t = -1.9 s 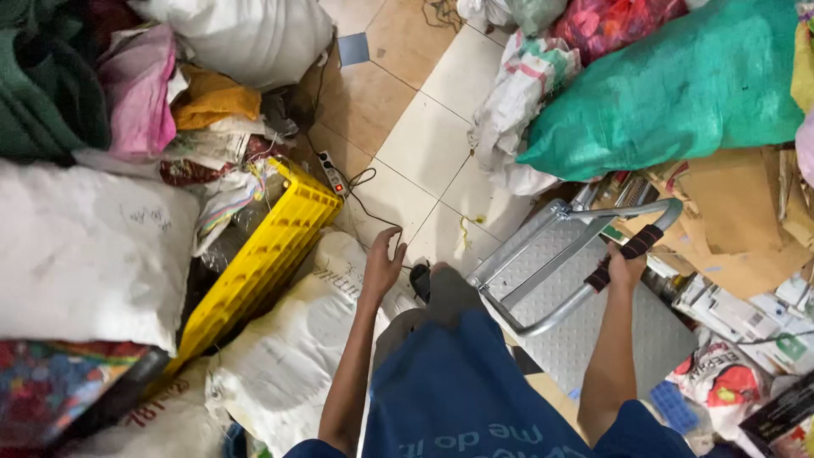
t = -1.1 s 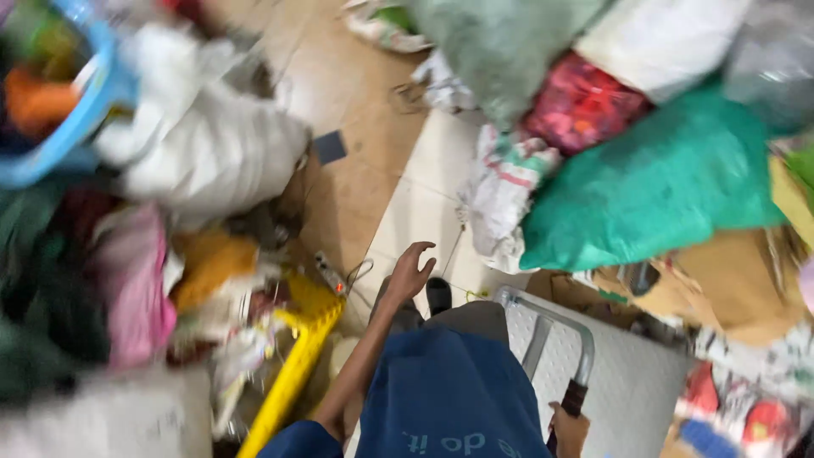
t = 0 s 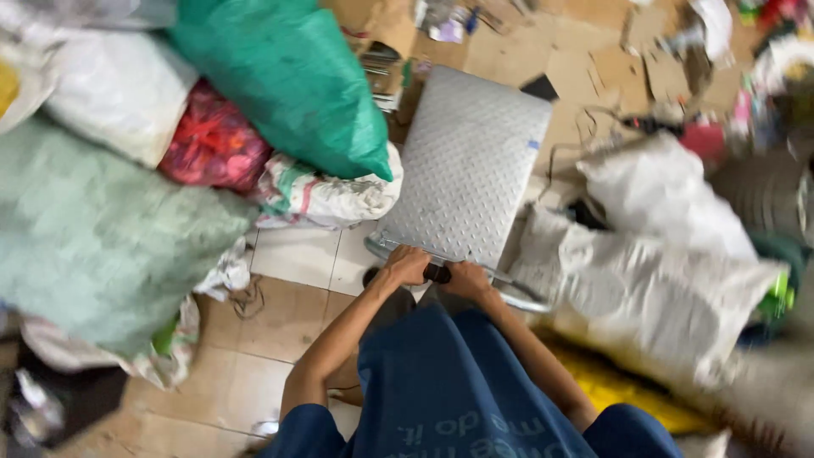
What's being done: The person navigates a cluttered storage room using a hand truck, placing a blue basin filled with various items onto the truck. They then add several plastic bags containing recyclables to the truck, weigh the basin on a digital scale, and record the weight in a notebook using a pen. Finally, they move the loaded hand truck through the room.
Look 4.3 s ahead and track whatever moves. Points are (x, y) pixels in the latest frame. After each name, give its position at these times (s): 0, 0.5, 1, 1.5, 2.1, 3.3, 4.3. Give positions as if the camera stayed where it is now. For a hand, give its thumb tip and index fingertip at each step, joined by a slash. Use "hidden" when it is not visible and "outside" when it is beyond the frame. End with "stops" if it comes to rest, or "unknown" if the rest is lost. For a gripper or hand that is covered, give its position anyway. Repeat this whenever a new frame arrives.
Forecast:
grey metal hand truck: (464, 176) (472, 232) (474, 296) (452, 305) (436, 347) outside outside
left hand: (424, 277)/(423, 266) (418, 302)/(418, 291) (391, 328)/(390, 315) (359, 347)/(358, 332) (355, 342)/(359, 327) (265, 406)/(272, 389) (128, 450)/(143, 437)
right hand: (440, 280)/(446, 267) (451, 312)/(458, 311) (415, 336)/(422, 335) (388, 361)/(395, 359) (382, 352)/(388, 349) (285, 419)/(290, 420) outside

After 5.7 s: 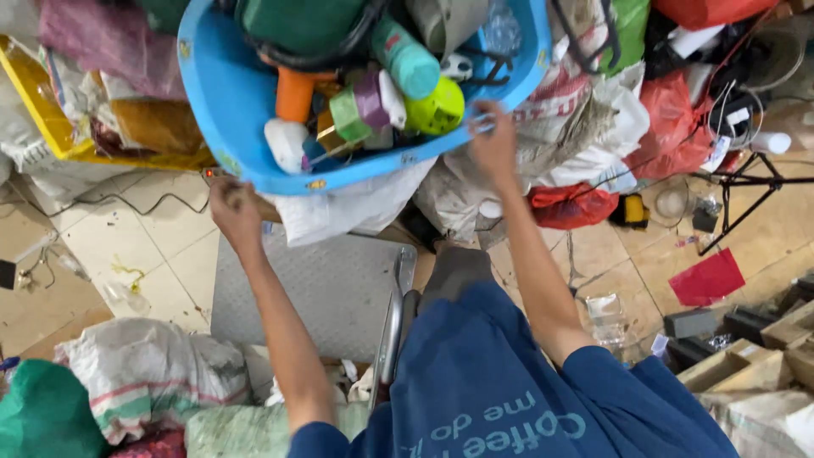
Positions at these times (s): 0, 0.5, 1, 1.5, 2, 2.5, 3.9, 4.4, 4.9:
grey metal hand truck: (318, 295) (318, 295) (318, 295) (318, 295) (318, 295) (318, 295) (318, 295) (318, 295) (278, 434)
blue basin filled with items: (366, 83) (363, 73) (352, 139) (289, 270) (298, 380) (305, 349) (289, 305) (302, 299) (302, 299)
left hand: (248, 184)/(236, 182) (196, 101)/(206, 124) (180, 210)/(205, 227) (175, 440)/(196, 401) outside outside (336, 407)/(335, 386) (364, 380)/(368, 376) (363, 445)/(371, 450)
right hand: (468, 124)/(476, 104) (522, 29)/(540, 23) (513, 47)/(528, 55) (377, 131)/(395, 134) (323, 252)/(340, 248) (325, 266)/(335, 250) (257, 225)/(263, 225) (384, 335)/(387, 324) (368, 360)/(393, 337)

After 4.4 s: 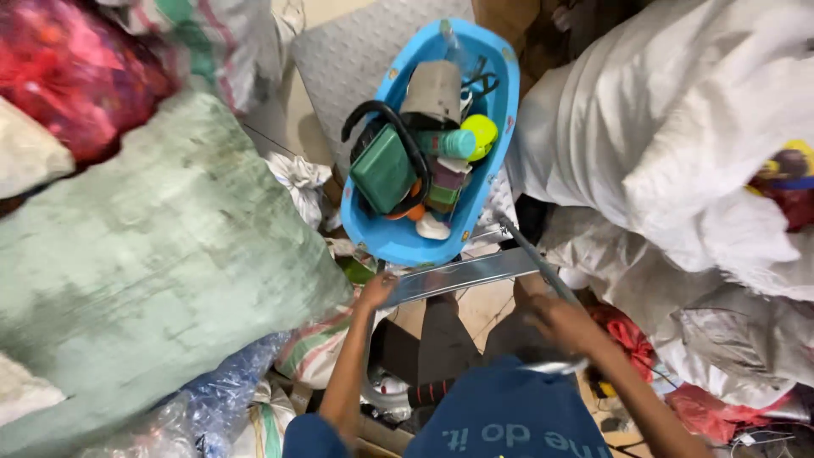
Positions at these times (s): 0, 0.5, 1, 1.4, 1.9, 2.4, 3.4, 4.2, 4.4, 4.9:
grey metal hand truck: (445, 261) (440, 251) (432, 230) (420, 198) (431, 137) (409, 68) outside outside outside outside
blue basin filled with items: (430, 142) (430, 142) (405, 106) (397, 69) (393, 30) outside outside outside outside outside
left hand: (398, 279)/(396, 275) (385, 356)/(379, 361) (362, 306)/(357, 307) (343, 269)/(337, 265) (340, 206)/(335, 209) (344, 103)/(344, 109) outside outside outside outside
right hand: (527, 322)/(531, 313) (513, 336)/(543, 341) (508, 311)/(517, 295) (495, 262)/(503, 248) (512, 189)/(517, 172) (539, 21)/(543, 7) outside outside outside outside

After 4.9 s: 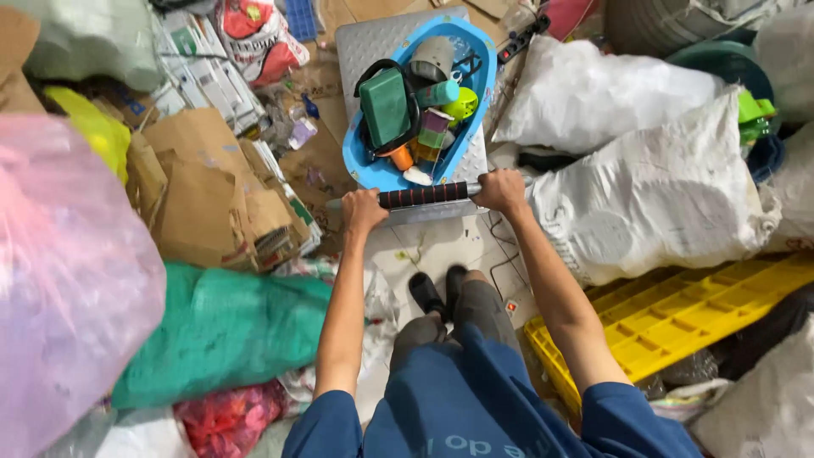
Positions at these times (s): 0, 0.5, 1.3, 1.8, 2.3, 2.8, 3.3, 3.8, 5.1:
grey metal hand truck: (426, 184) (429, 39) outside outside outside outside outside outside outside
blue basin filled with items: (420, 107) outside outside outside outside outside outside outside outside
left hand: (381, 209)/(377, 198) (367, 88)/(363, 68) outside outside outside outside outside outside outside
right hand: (476, 192)/(486, 187) (461, 60)/(470, 56) outside outside outside outside outside outside outside

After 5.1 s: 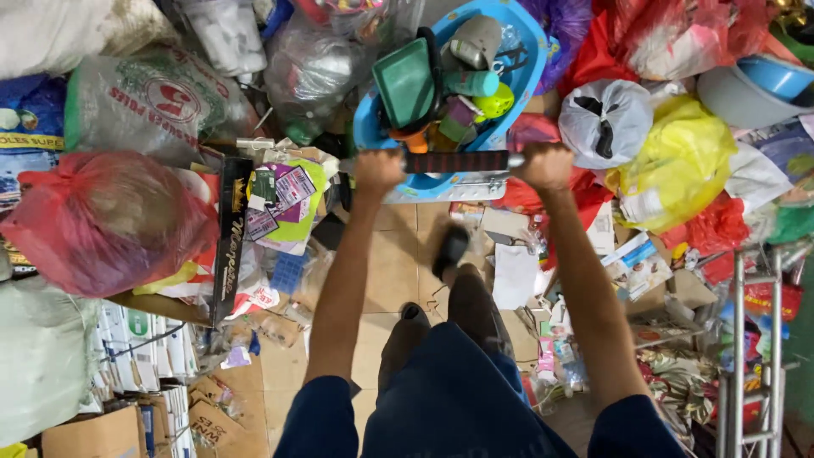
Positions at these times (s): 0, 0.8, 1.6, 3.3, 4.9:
grey metal hand truck: (452, 172) (508, 152) (509, 121) stops
blue basin filled with items: (450, 87) (477, 68) (482, 52) stops
clear bag of colourful plastic toys: (350, 15) (350, 15) (333, 7) (114, 76) (134, 70)
translucent white bag with pink toy: (312, 70) (312, 70) (312, 70) (312, 70) (329, 43)
left hand: (400, 166)/(396, 157) (429, 126)/(428, 126) outside outside unknown
right hand: (513, 157)/(526, 156) (593, 134)/(596, 122) outside (212, 27)/(212, 25) (399, 8)/(403, 19)

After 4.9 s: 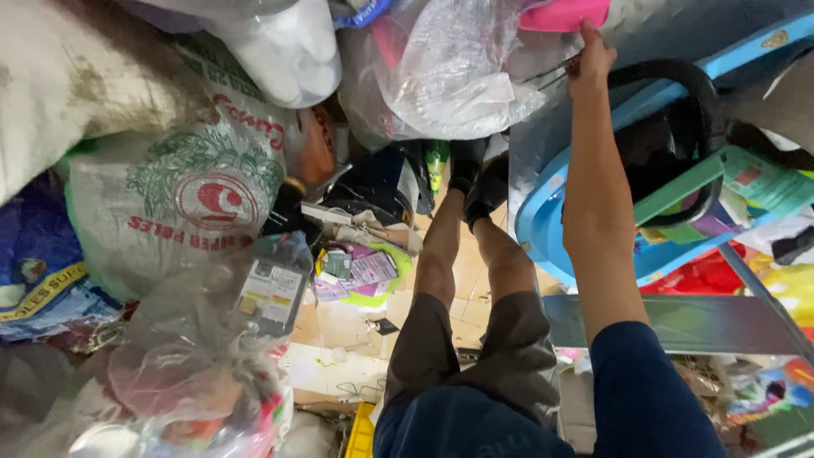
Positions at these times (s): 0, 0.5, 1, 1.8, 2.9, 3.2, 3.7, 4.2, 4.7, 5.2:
grey metal hand truck: (661, 312) (661, 312) (661, 312) (661, 312) (661, 312) (669, 329) (670, 356) (595, 382) (581, 382) (576, 395)
blue basin filled with items: (680, 165) (680, 165) (680, 165) (680, 165) (680, 165) (728, 179) (731, 208) (671, 265) (679, 267) (671, 265)
translucent white bag with pink toy: (439, 66) (443, 79) (441, 85) (411, 144) (417, 146) (434, 178) (531, 341) stops
right hand: (589, 17)/(586, 31) (569, 48)/(558, 52) (532, 91)/(548, 76) (431, 206)/(438, 187) (664, 345)/(680, 330) outside outside outside outside outside

